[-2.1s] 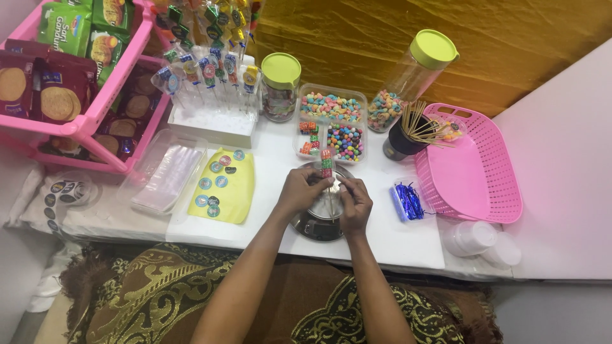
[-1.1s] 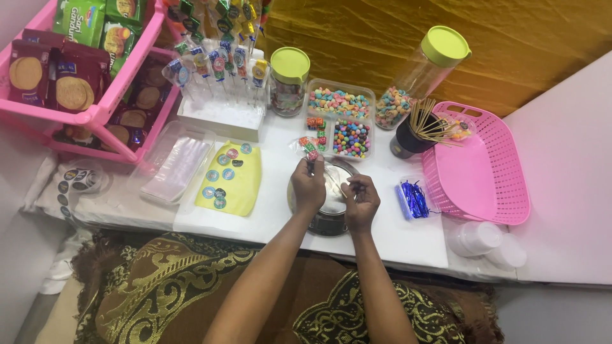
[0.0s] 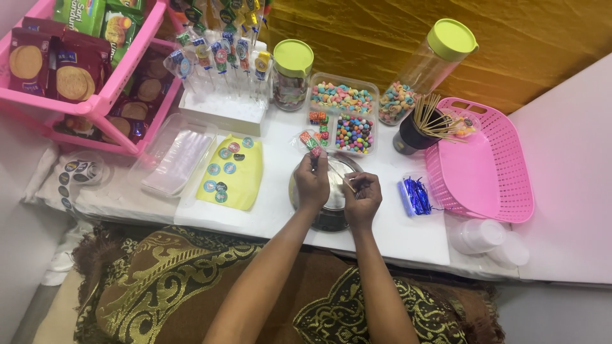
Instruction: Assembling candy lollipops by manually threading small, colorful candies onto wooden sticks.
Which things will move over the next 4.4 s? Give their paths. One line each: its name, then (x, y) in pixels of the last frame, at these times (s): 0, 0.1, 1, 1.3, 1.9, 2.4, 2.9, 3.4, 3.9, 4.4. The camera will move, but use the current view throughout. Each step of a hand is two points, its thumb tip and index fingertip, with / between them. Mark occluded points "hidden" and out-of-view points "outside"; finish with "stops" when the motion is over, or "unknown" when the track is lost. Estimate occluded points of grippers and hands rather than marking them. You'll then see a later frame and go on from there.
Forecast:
plastic-wrapped candy lollipop: (314, 147) (318, 149) (322, 149) (328, 153) (327, 151) (324, 151) (329, 151) (323, 151) (325, 151) (332, 149)
left hand: (324, 153)/(325, 167) (327, 154)/(328, 168) (331, 155)/(332, 166) (336, 158)/(334, 171) (338, 161)/(333, 174) (334, 159)/(332, 173) (339, 161)/(337, 172) (331, 157)/(332, 170) (337, 158)/(331, 173) (338, 155)/(334, 165)
right hand: (342, 180)/(354, 179) (344, 177)/(355, 184) (332, 177)/(339, 180) (341, 176)/(344, 181) (341, 178)/(345, 179) (332, 181)/(342, 167) (335, 179)/(339, 176) (336, 179)/(340, 171) (349, 179)/(342, 186) (355, 179)/(347, 191)

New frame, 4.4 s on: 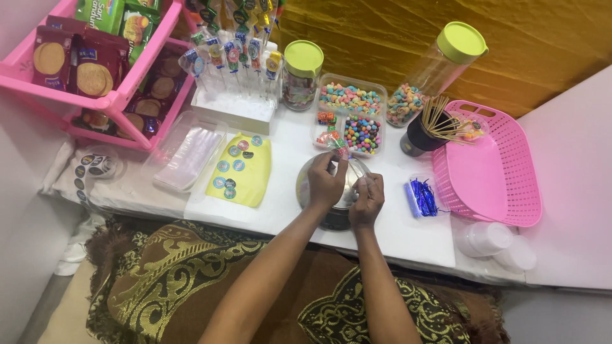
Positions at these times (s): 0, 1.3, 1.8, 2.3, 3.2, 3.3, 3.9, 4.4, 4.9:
plastic-wrapped candy lollipop: (340, 149) (341, 153) (344, 150) (346, 150) (345, 148) (344, 150) (346, 184) (350, 187) (352, 190)
round teal sticker: (229, 193) (233, 193) (258, 188) (340, 145) (342, 138) (342, 139) (351, 174) (353, 179) (357, 180)
left hand: (346, 155)/(342, 165) (230, 196)/(223, 194) (253, 194)/(248, 192) (336, 151)/(333, 144) (340, 145)/(329, 139) (338, 142)/(338, 141) (346, 176)/(345, 176) (347, 181)/(350, 180) (350, 180)/(353, 182)
right hand: (362, 179)/(354, 191) (365, 179)/(357, 190) (366, 178)/(358, 190) (367, 179)/(358, 188) (369, 178)/(358, 186) (366, 179)/(358, 191) (361, 177)/(373, 164) (359, 177)/(360, 172) (364, 175)/(359, 178)

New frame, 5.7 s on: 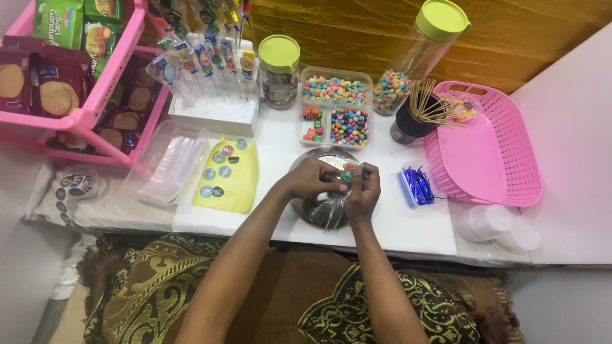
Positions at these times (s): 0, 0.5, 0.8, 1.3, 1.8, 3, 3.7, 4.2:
plastic-wrapped candy lollipop: (344, 182) (345, 181) (334, 164) (344, 161) (306, 93) (256, 62) (254, 71) (254, 76)
round teal sticker: (347, 177) (351, 175) (339, 160) (354, 154) (319, 90) (264, 64) hidden hidden
left hand: (339, 190)/(342, 177) (337, 192)/(338, 181) (326, 178)/(328, 165) (322, 187)/(307, 152) (332, 213)/(313, 155) (320, 205)/(311, 164) (318, 198)/(313, 164) (329, 207)/(310, 157)
right hand: (359, 169)/(354, 170) (368, 172)/(360, 165) (339, 174)/(342, 168) (348, 163)/(350, 162) (307, 98)/(316, 94) (258, 72)/(263, 64) (256, 83)/(263, 76) (272, 103)/(275, 99)

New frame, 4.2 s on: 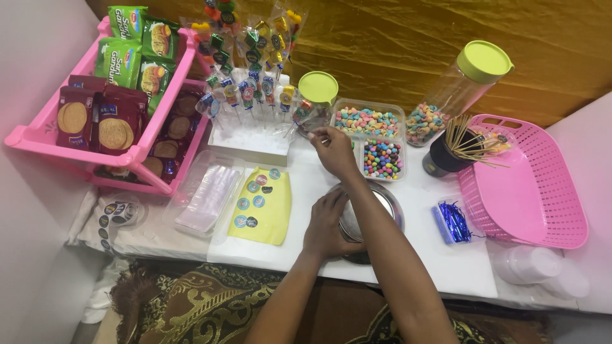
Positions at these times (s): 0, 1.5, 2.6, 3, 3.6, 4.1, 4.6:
wooden skewer: hidden hidden (496, 121) (367, 211) (344, 205) stops
left hand: (371, 245)/(350, 192) (376, 249)/(349, 189) (372, 248)/(348, 190) (342, 212)/(341, 218) (353, 220)/(340, 223) (350, 209)/(343, 219) (346, 206)/(343, 219)
right hand: (311, 138)/(313, 133) (469, 128)/(480, 107) (525, 108)/(531, 114) (369, 232)/(371, 239) (345, 243)/(347, 249) (339, 255)/(344, 256) (367, 174)/(367, 169)

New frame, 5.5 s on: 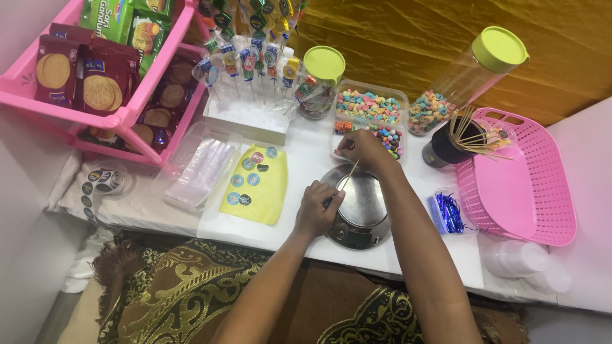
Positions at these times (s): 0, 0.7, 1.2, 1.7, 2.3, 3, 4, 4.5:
orange cube candy: hidden (379, 161) (370, 164) (373, 162) (371, 151) (366, 156) (362, 158) (357, 164)
right hand: (341, 156)/(339, 150) (382, 160)/(377, 152) (372, 164)/(371, 157) (375, 165)/(374, 157) (376, 155)/(373, 144) (369, 159)/(368, 149) (365, 160)/(364, 151) (357, 165)/(356, 156)

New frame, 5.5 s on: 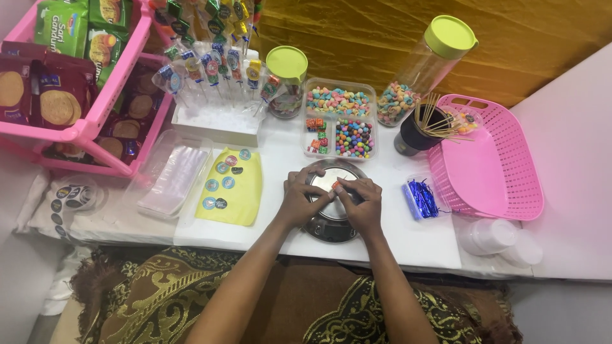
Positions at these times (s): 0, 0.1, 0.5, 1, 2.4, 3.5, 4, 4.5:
wooden skewer: (320, 206) (320, 207) (321, 206) (319, 210) (325, 194) (336, 212) (338, 197) (343, 198)
left hand: (335, 196)/(330, 198) (335, 198)/(330, 199) (336, 199)/(331, 198) (335, 201)/(333, 196) (334, 199)/(326, 188) stops
right hand: (337, 188)/(339, 181) (335, 188)/(337, 181) (335, 190)/(337, 184) (340, 189)/(340, 179) (338, 190)/(338, 189) (341, 188)/(350, 182) (335, 202)/(336, 193) (339, 202)/(339, 191)

